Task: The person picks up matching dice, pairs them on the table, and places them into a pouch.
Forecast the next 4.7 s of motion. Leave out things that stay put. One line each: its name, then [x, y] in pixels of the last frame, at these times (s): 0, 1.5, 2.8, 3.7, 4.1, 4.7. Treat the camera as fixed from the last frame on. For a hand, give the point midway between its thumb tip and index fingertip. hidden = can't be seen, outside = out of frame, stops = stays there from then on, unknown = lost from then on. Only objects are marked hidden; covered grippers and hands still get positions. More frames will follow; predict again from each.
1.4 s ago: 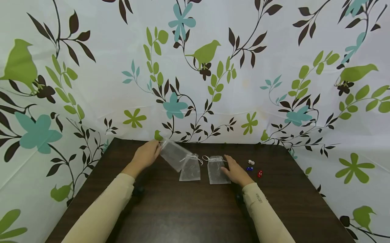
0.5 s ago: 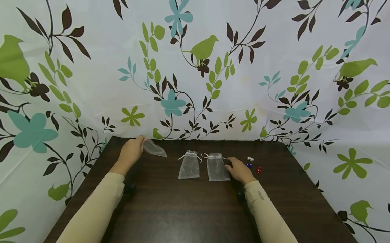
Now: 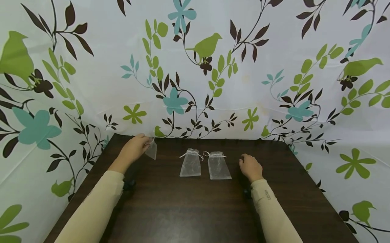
sheer white drawstring pouch: [151, 149] [161, 150] [163, 152] [164, 152] [164, 152] hidden
left hand: [147, 146] [153, 158] [154, 161] stops
right hand: [241, 160] [260, 169] [260, 170] [259, 171] stops

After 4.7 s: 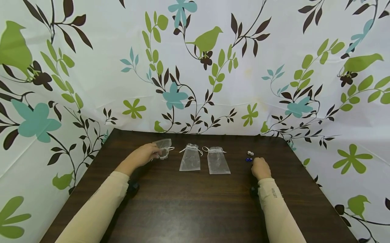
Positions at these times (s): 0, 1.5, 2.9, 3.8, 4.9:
right hand: [256, 168] [246, 166] [235, 163] [230, 162] [224, 161]

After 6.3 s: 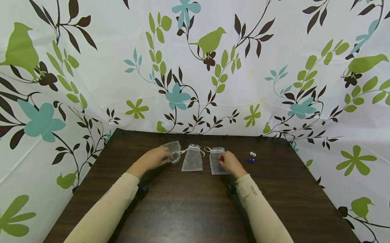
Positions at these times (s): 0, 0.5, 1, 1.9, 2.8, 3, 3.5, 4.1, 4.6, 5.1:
pair of red dice: [222, 159] [219, 157] [216, 157] [211, 157] [207, 158] [205, 158] [201, 158] [194, 159] [189, 160] [185, 161]
right hand: [218, 163] [216, 162] [212, 161] [207, 160] [202, 161] [200, 161] [196, 161] [189, 161] [184, 162] [180, 163]

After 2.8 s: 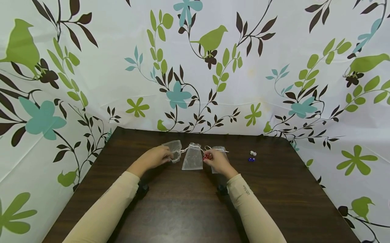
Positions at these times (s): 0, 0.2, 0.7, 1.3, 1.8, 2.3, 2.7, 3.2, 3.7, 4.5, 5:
pair of red dice: [207, 157] [205, 157] [202, 157] [195, 158] [190, 159] [185, 160] [182, 160] [179, 159] [181, 161] stops
right hand: [202, 160] [200, 160] [197, 160] [190, 160] [184, 161] [180, 162] [177, 162] [174, 161] [176, 163] stops

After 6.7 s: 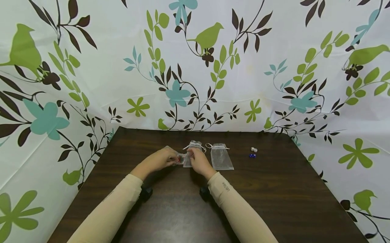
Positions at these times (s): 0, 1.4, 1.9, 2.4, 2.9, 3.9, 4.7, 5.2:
sheer white drawstring pouch: [181, 159] [175, 158] [172, 153] stops
pair of red dice: [180, 159] [176, 160] [170, 159] [171, 159] [173, 165] stops
left hand: [173, 165] [168, 158] [166, 151] [165, 146] [163, 144] [159, 145] stops
right hand: [187, 156] [180, 157] [179, 152] [179, 149] [179, 146] [182, 145] [185, 143] [187, 143]

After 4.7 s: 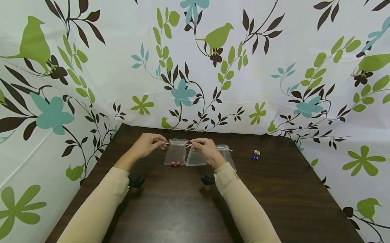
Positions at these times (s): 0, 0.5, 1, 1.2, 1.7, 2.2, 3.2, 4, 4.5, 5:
sheer white drawstring pouch: [176, 153] [176, 152] [176, 153] [176, 153] [176, 153] [176, 154] [177, 154] [168, 158] [168, 156] [169, 156]
pair of red dice: [175, 164] [176, 164] [176, 163] [175, 163] [176, 164] [175, 164] [175, 163] [167, 168] stops
left hand: [162, 144] [161, 144] [161, 144] [161, 144] [160, 144] [160, 145] [159, 145] [153, 139] [161, 148] [165, 160]
right hand: [189, 143] [191, 143] [191, 143] [192, 143] [193, 143] [195, 144] [199, 144] [187, 143] [180, 146] [170, 156]

